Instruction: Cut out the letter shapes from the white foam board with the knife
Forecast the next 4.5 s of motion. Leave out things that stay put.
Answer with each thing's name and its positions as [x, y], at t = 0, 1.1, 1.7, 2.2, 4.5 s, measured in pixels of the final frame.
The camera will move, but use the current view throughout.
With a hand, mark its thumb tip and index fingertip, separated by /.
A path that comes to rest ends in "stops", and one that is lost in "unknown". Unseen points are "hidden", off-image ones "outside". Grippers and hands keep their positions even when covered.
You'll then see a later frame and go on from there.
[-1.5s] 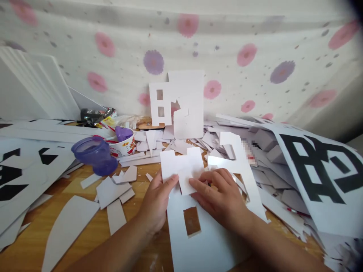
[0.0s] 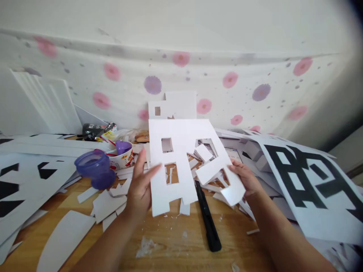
white foam board with cut-out holes: [190, 160] [180, 159] [176, 166] [174, 170] [163, 178]
left hand: [161, 177]/[158, 167] [141, 162]/[148, 159] [131, 169]/[147, 166] [125, 170]/[151, 169] unknown
right hand: [228, 167]/[225, 162] [216, 171]/[216, 166] [214, 173]/[213, 169] [212, 174]/[211, 170] [205, 178]/[203, 177]

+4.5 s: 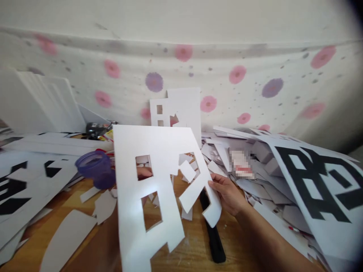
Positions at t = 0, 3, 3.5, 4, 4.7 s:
white foam board with cut-out holes: [163, 181] [177, 186] [170, 190] [175, 174] [139, 138]
right hand: [208, 183]/[206, 181] [215, 183]/[212, 177] [215, 183]/[211, 178] [216, 180]/[214, 174] [202, 201]/[204, 189]

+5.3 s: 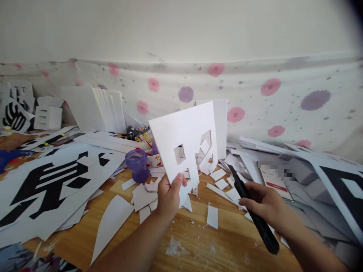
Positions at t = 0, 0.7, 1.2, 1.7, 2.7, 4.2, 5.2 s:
white foam board with cut-out holes: [188, 147] [206, 146] [212, 150] [210, 150] [203, 145] [198, 171] [198, 173]
black utility knife: [254, 210] [218, 180] [220, 182] [224, 183] [226, 181] [237, 205] [240, 206]
left hand: [181, 172]/[183, 183] [193, 184]/[196, 173] [196, 185]/[197, 186] [196, 187]/[196, 189] [195, 184]/[195, 182] [189, 178]/[190, 175] [192, 181]/[193, 178]
right hand: [238, 197]/[240, 198] [223, 187]/[217, 170] [222, 189]/[223, 180] [230, 190]/[234, 190] [236, 188]/[235, 182] [223, 208]/[224, 210] [225, 210]/[226, 212]

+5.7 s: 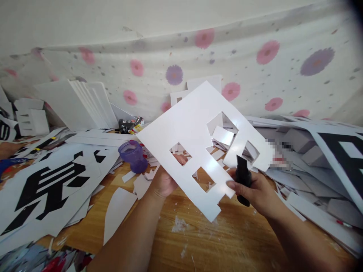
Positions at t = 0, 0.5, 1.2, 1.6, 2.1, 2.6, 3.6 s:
white foam board with cut-out holes: [201, 145] [194, 151] [189, 152] [188, 158] [191, 156] [193, 152] [194, 151]
black utility knife: [243, 178] [239, 181] [236, 180] [235, 183] [236, 181] stops
left hand: [180, 161]/[183, 164] [172, 174]/[177, 175] [167, 170]/[181, 170] [173, 177]/[177, 176] [174, 170]/[178, 173] [180, 159]/[178, 164] [180, 166]/[181, 169]
right hand: [226, 182]/[226, 179] [224, 186]/[225, 187] [226, 187]/[224, 182] [222, 189]/[222, 186] [223, 187]/[222, 184] stops

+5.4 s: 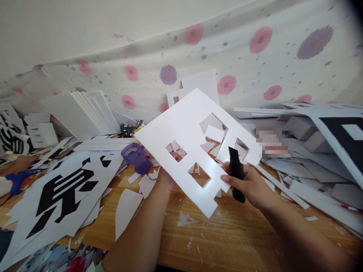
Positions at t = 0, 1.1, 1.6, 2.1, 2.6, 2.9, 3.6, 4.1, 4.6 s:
white foam board with cut-out holes: [196, 145] [194, 147] [194, 148] [193, 148] [194, 148] [193, 149] [196, 143] [191, 141] [209, 121]
black utility knife: [237, 173] [231, 174] [231, 174] [231, 175] [231, 174] [231, 175] [233, 173] [230, 175] [244, 163]
right hand: [221, 177]/[223, 175] [216, 177]/[217, 174] [216, 177]/[218, 175] [216, 178]/[218, 175] [216, 177]/[218, 174] [216, 178]/[217, 175] [218, 175]/[219, 172] [216, 179]/[217, 177] [228, 163]/[229, 160]

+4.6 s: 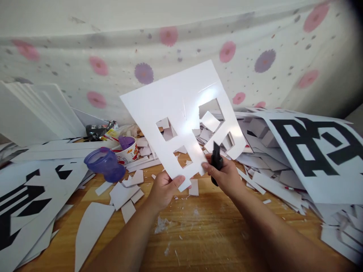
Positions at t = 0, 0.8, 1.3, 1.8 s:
white foam board with cut-out holes: [184, 122] [191, 97] [214, 109] [217, 103]
black utility knife: [216, 162] [199, 174] [201, 174] [203, 173]
left hand: [182, 177]/[188, 175] [175, 170]/[177, 175] [176, 171]/[180, 169] [177, 171]/[179, 172]
right hand: [203, 163]/[204, 160] [204, 182]/[200, 166] [207, 181]/[203, 166] [208, 180]/[205, 169]

